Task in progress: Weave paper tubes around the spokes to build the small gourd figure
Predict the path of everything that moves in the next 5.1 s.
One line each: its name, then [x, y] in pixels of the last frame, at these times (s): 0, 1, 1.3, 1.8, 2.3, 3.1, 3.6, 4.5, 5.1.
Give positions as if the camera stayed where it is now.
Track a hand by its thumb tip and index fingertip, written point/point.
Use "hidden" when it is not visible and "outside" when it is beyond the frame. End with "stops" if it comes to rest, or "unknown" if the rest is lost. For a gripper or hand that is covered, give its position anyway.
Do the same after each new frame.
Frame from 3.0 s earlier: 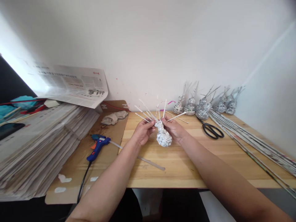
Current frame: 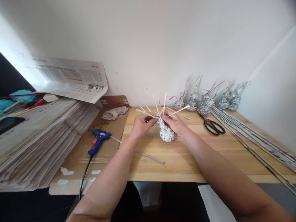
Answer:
woven newspaper gourd with paper tube spokes: [165, 131] [163, 133] [163, 133] [162, 133] [161, 133] [160, 124] [161, 123] [163, 130] [164, 131]
left hand: [158, 119]/[159, 117] [158, 119]/[156, 118] [158, 120]/[157, 113] [158, 119]/[158, 115] [157, 120]/[159, 115] [156, 118]/[159, 110] [154, 118]/[159, 114] [159, 121]/[157, 116] [160, 119]/[156, 119]

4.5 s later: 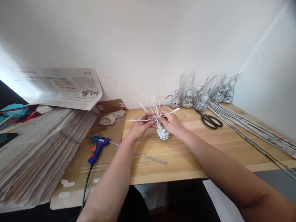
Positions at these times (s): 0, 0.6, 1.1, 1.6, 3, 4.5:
right hand: [157, 117]/[159, 120] [157, 118]/[158, 121] [156, 120]/[158, 122] [156, 119]/[157, 121] [156, 120]/[151, 115] [158, 119]/[159, 119]

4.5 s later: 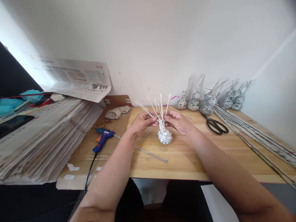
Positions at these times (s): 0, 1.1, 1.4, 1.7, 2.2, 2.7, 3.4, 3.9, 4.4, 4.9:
left hand: [158, 119]/[158, 114] [161, 116]/[161, 121] [160, 114]/[158, 117] [159, 113]/[157, 115] [159, 114]/[155, 116] [163, 119]/[160, 117] [160, 116]/[159, 119] [161, 119]/[158, 117] [162, 117]/[157, 118] [144, 107]/[135, 102]

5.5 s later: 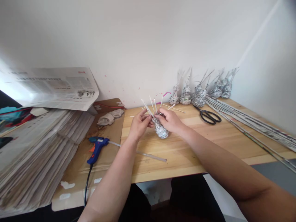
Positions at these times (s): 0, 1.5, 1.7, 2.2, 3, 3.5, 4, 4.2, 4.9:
woven newspaper gourd with paper tube spokes: [160, 129] [162, 133] [162, 135] [162, 133] [161, 131] [161, 133] [163, 129] [162, 130] [162, 134]
left hand: [154, 116]/[150, 109] [158, 126]/[154, 118] [158, 126]/[154, 119] [158, 123]/[154, 120] [157, 121]/[154, 118] [156, 121]/[154, 120] [159, 120]/[154, 120] [158, 119]/[153, 120] [160, 120]/[156, 125]

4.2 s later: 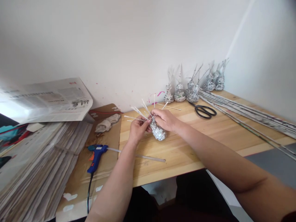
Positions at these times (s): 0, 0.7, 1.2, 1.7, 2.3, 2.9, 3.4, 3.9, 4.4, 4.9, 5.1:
woven newspaper gourd with paper tube spokes: [158, 131] [158, 135] [153, 132] [151, 124] [152, 129] [154, 129] stops
left hand: [153, 120]/[148, 122] [154, 122]/[152, 127] [150, 119]/[149, 120] [147, 118]/[147, 118] [148, 118]/[146, 120] [149, 120]/[146, 119] [153, 122]/[150, 121] [151, 120]/[149, 122] [152, 122]/[148, 124] [154, 124]/[151, 125] [154, 124]/[150, 125]
right hand: [155, 117]/[151, 118] [150, 118]/[150, 119] [160, 101]/[159, 102] [152, 117]/[153, 115] [150, 120]/[150, 118] [151, 117]/[149, 117] [150, 117]/[152, 120] [150, 118]/[151, 116] [151, 113]/[151, 114] [154, 114]/[154, 115] [153, 115]/[154, 115]

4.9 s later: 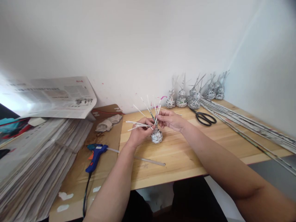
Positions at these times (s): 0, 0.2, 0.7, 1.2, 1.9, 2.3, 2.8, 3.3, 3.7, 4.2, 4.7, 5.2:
left hand: [157, 127]/[153, 128] [157, 127]/[152, 128] [154, 124]/[151, 126] [152, 123]/[150, 126] [153, 124]/[151, 124] [150, 125]/[151, 124] [152, 125]/[152, 124] [153, 125]/[149, 122] [151, 122]/[149, 121] [153, 126]/[153, 123] [154, 122]/[150, 123] [152, 123]/[149, 125]
right hand: [157, 118]/[157, 118] [156, 118]/[157, 118] [153, 118]/[151, 117] [153, 119]/[150, 118] [154, 123]/[152, 120] [153, 122]/[155, 124] [152, 123]/[159, 127] [152, 121]/[160, 125] [153, 118]/[157, 124] [153, 119]/[158, 125] [152, 119]/[157, 126] [154, 116]/[153, 122]

